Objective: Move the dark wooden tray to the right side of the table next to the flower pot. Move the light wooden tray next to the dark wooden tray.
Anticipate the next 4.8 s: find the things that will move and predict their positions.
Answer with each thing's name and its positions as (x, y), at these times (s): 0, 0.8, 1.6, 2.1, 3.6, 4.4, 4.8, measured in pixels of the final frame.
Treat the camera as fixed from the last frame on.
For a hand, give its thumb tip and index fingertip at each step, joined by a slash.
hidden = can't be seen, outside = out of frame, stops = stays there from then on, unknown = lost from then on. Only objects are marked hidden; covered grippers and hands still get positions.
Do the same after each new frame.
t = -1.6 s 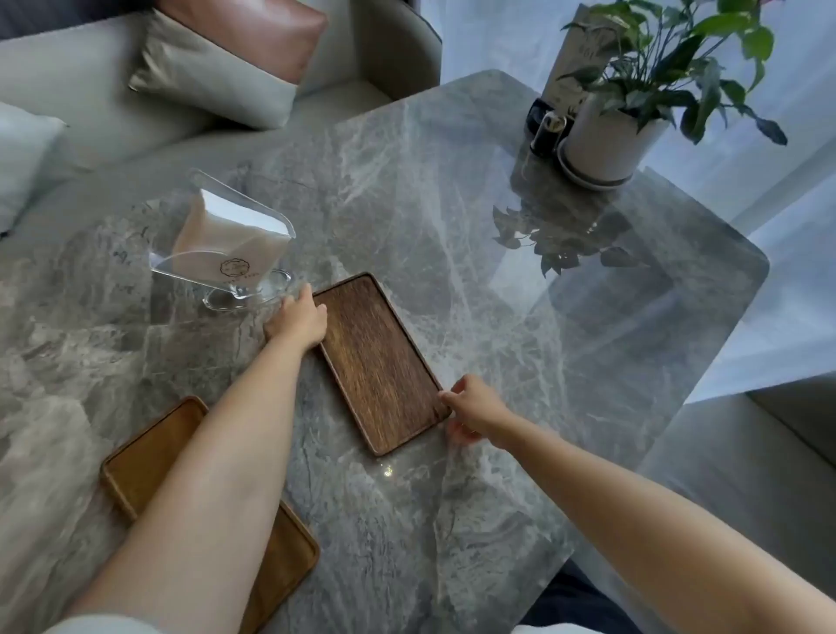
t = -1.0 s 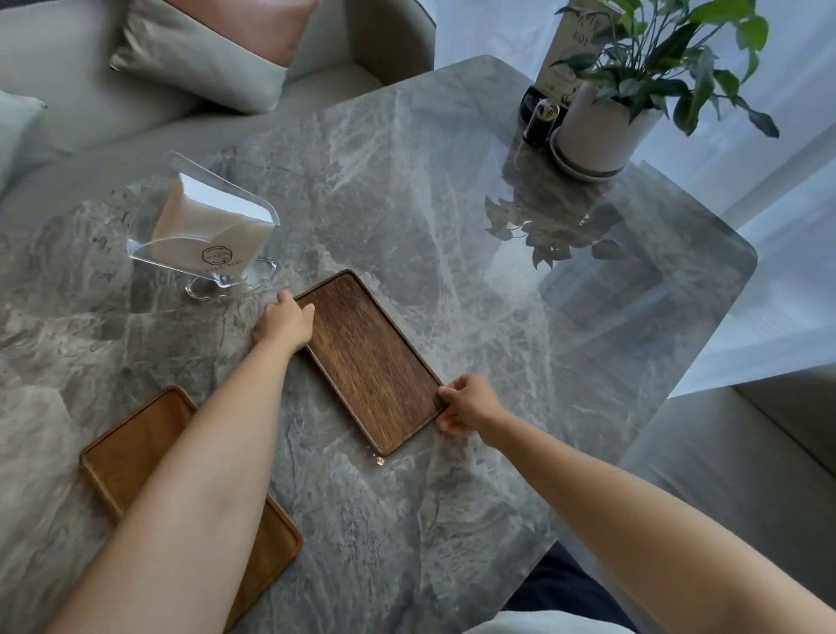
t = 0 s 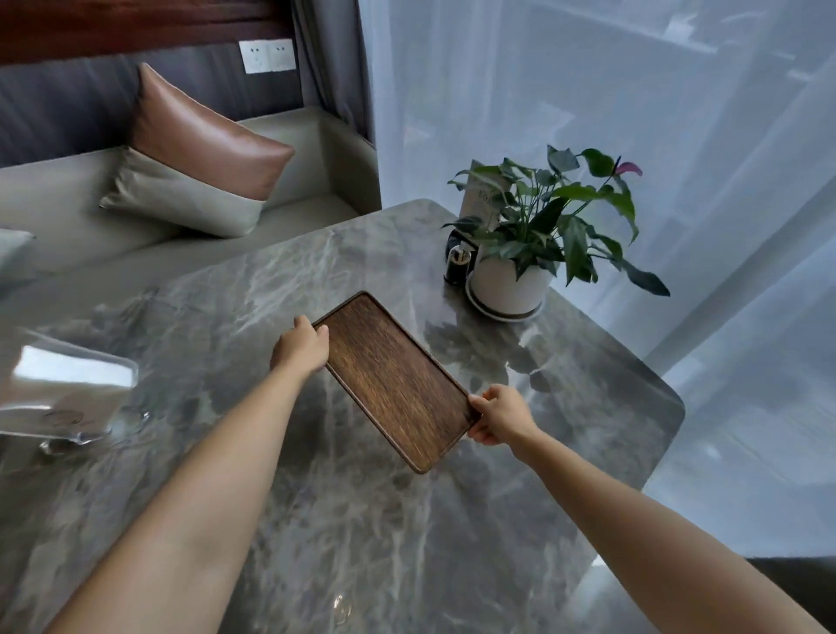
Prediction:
dark wooden tray: (393, 380) (446, 342) (454, 333) (460, 325) stops
light wooden tray: outside outside outside outside outside outside (62, 518)
left hand: (319, 325)/(300, 331) (397, 298)/(380, 298) (392, 294)/(375, 279) (250, 309)/(229, 264) outside outside outside
right hand: (472, 394)/(475, 410) (513, 345)/(512, 350) (514, 332)/(522, 332) (366, 316)/(392, 264) outside outside (200, 497)/(204, 539)

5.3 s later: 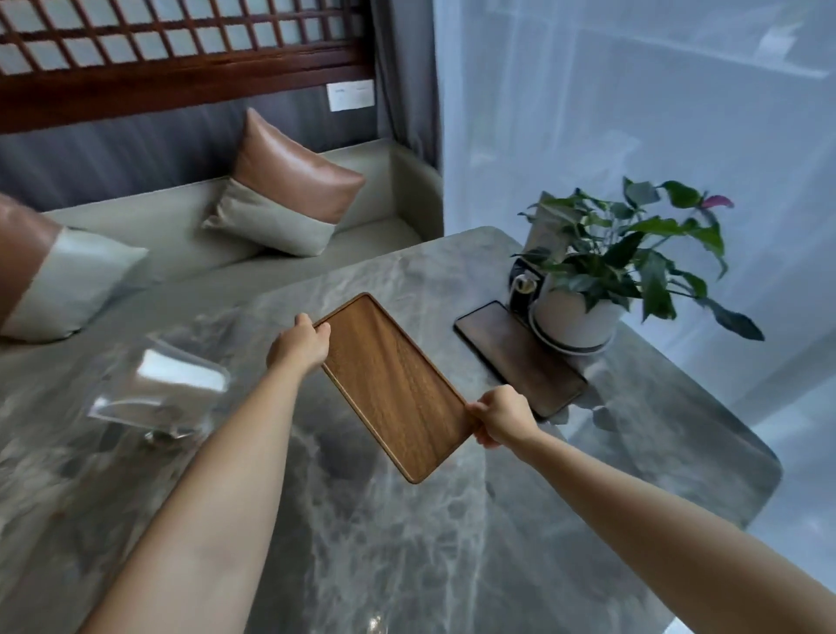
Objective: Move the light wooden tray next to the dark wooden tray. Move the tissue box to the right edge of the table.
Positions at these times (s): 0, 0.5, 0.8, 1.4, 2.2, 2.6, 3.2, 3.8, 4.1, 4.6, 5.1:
light wooden tray: (391, 387) (463, 384) stops
clear acrylic tissue holder: (163, 392) (163, 392) (163, 392) (163, 392) (163, 392) (163, 392) (163, 392) (198, 413) (275, 413) (509, 394) (699, 398)
left hand: (321, 321)/(304, 328) (408, 331)/(387, 334) (415, 336)/(394, 339) (417, 339)/(395, 335) (320, 317)/(308, 281) (141, 348)/(106, 300) (135, 413)/(100, 363) (183, 428)/(153, 397) (259, 426)/(228, 383) (496, 406)/(463, 353) (687, 405)/(656, 348)
right hand: (470, 402)/(477, 431) (526, 404)/(535, 407) (528, 401)/(536, 406) (528, 400)/(532, 405) (427, 354)/(444, 328) (242, 360)/(270, 290) (171, 406)/(192, 341) (217, 419)/(237, 371) (294, 423)/(317, 368) (531, 419)/(553, 367) (724, 427)/(752, 389)

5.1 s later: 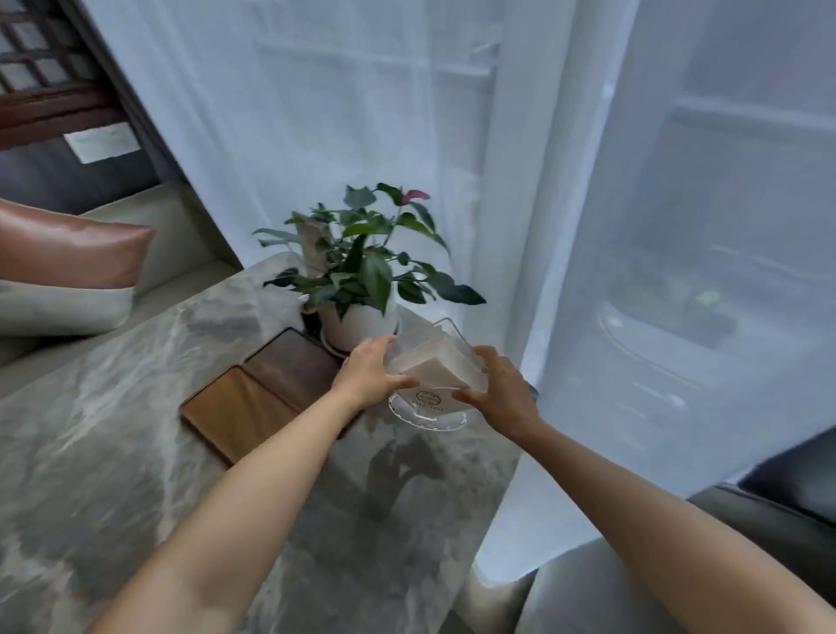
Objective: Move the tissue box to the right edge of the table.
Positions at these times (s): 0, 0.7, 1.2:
clear acrylic tissue holder: (432, 373) (495, 349) (496, 345)
left hand: (420, 384)/(395, 338) (481, 353)/(462, 314) (478, 344)/(466, 307)
right hand: (450, 393)/(470, 351) (506, 365)/(529, 335) (507, 362)/(529, 338)

